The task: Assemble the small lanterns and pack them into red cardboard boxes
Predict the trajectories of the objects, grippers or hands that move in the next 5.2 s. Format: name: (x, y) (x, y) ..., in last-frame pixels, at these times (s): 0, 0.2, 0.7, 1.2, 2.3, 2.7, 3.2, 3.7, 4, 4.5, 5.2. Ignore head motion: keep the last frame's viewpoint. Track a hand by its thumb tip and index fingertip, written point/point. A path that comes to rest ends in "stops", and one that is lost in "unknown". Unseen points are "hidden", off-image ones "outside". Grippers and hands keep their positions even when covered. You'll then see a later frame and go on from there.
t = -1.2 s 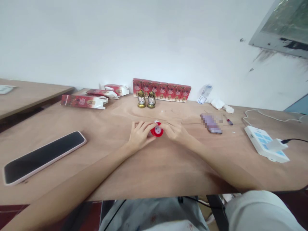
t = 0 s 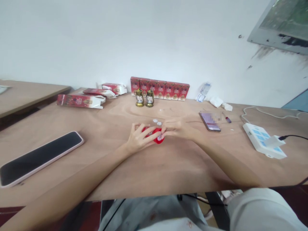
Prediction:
small red lantern: (155, 135) (156, 135) (152, 132) (147, 126) (146, 119) (146, 118) (148, 119) (150, 121) stops
left hand: (158, 139)/(160, 133) (157, 140)/(161, 134) (154, 135)/(157, 126) (144, 120)/(140, 120) (145, 121)/(139, 120) (146, 122)/(139, 119) (151, 124)/(140, 119) (153, 127)/(143, 120) (152, 126)/(142, 120) (152, 125)/(142, 119) (150, 123)/(142, 120)
right hand: (162, 136)/(161, 136) (161, 136)/(163, 135) (174, 116)/(175, 114) (179, 116)/(178, 118) (170, 108)/(173, 110) (168, 109)/(172, 111) (165, 111)/(169, 113) (164, 114)/(168, 117) (164, 114)/(169, 116) (164, 114)/(170, 118) (165, 114)/(171, 118)

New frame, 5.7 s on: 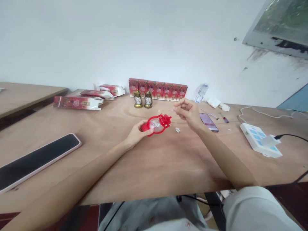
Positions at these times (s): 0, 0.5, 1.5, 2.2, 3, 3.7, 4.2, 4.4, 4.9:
small red lantern: (156, 124) (153, 122) (182, 117) (183, 117) stops
red cardboard box: (78, 103) (78, 103) (77, 103) (165, 85) (173, 84) hidden hidden hidden hidden
left hand: (154, 131)/(152, 123) (156, 132)/(149, 122) (96, 104)/(93, 99) (147, 104)/(153, 92) (158, 104)/(160, 91) (164, 104)/(162, 92) (167, 106)/(165, 95) (168, 109)/(168, 93) (165, 107)/(168, 87)
right hand: (172, 108)/(176, 108) (163, 118)/(156, 116) (180, 117)/(184, 111) (164, 103)/(161, 105) (173, 94)/(172, 83) (169, 96)/(165, 89) (164, 99)/(168, 90) (165, 98)/(170, 89) (168, 98)/(171, 89)

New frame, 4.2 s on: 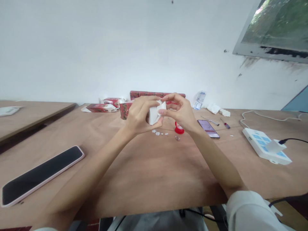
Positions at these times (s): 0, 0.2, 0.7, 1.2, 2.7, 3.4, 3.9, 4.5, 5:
small red lantern: (179, 127) (179, 127) (179, 127) (179, 127) (179, 127) (177, 123) (171, 105) (169, 105) (164, 108)
red cardboard box: (144, 111) (144, 111) (145, 109) (149, 110) (153, 111) (149, 108) (152, 120) (155, 120) (160, 120)
left hand: (163, 117)/(160, 107) (164, 119)/(162, 105) (161, 117)/(162, 100) (161, 118)/(162, 103) (156, 113)/(145, 91) (153, 112)/(147, 95) (159, 125)/(161, 104) (161, 123)/(161, 104) (162, 122)/(161, 101)
right hand: (158, 111)/(163, 102) (160, 110)/(164, 101) (163, 109)/(165, 101) (162, 109)/(166, 101) (159, 109)/(154, 100) (178, 123)/(174, 118) (178, 103)/(175, 91) (170, 104)/(171, 92) (161, 113)/(158, 105)

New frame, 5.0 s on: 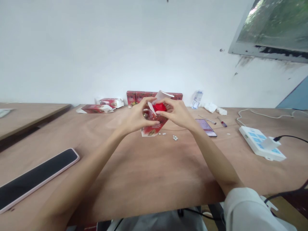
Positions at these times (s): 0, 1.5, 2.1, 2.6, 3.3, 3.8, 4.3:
red cardboard box: (154, 120) (158, 122) (155, 123) (153, 119) (181, 99) (187, 101) (183, 100)
left hand: (159, 122)/(158, 101) (161, 118)/(153, 103) (158, 115)/(147, 96) (156, 108)/(149, 98) (145, 101)/(138, 92) (102, 83)/(96, 79) (142, 116)/(141, 114)
right hand: (157, 112)/(154, 105) (164, 101)/(152, 97) (160, 110)/(152, 96) (157, 118)/(153, 92) (175, 105)/(192, 87) (183, 103)/(190, 98) (175, 105)/(177, 102)

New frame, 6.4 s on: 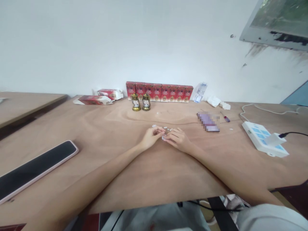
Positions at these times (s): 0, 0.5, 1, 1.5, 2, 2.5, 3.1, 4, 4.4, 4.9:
small gold lantern: (146, 103) (146, 103) (146, 101) (144, 101) (153, 135) (154, 141) (158, 143) (157, 139) stops
silver button battery: hidden hidden hidden hidden hidden (167, 141) (162, 145) hidden hidden hidden
left hand: (165, 133)/(165, 133) (151, 125)/(150, 120) (147, 112)/(154, 108) (152, 110)/(158, 109) (156, 140)/(154, 125) (158, 146)/(155, 135) (163, 148)/(159, 138) (161, 143)/(156, 134) stops
right hand: (165, 140)/(165, 140) (164, 140)/(164, 141) (165, 139)/(164, 138) (172, 131)/(170, 126) (170, 132)/(171, 132) (168, 143)/(169, 145) (163, 148)/(162, 146) (167, 143)/(164, 143) outside (179, 224)/(177, 219)

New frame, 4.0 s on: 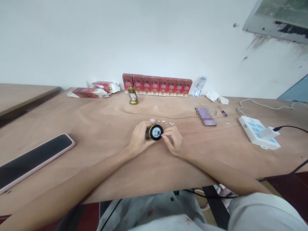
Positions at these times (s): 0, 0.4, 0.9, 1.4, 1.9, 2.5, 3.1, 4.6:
silver button battery: hidden hidden hidden (172, 154) (154, 131) hidden hidden hidden
right hand: (164, 136)/(161, 137) (169, 222)/(167, 219) (175, 210)/(173, 206) (174, 157)/(175, 162) (158, 131)/(155, 133) (174, 118)/(171, 117) (166, 124)/(165, 123) (172, 122)/(172, 124)

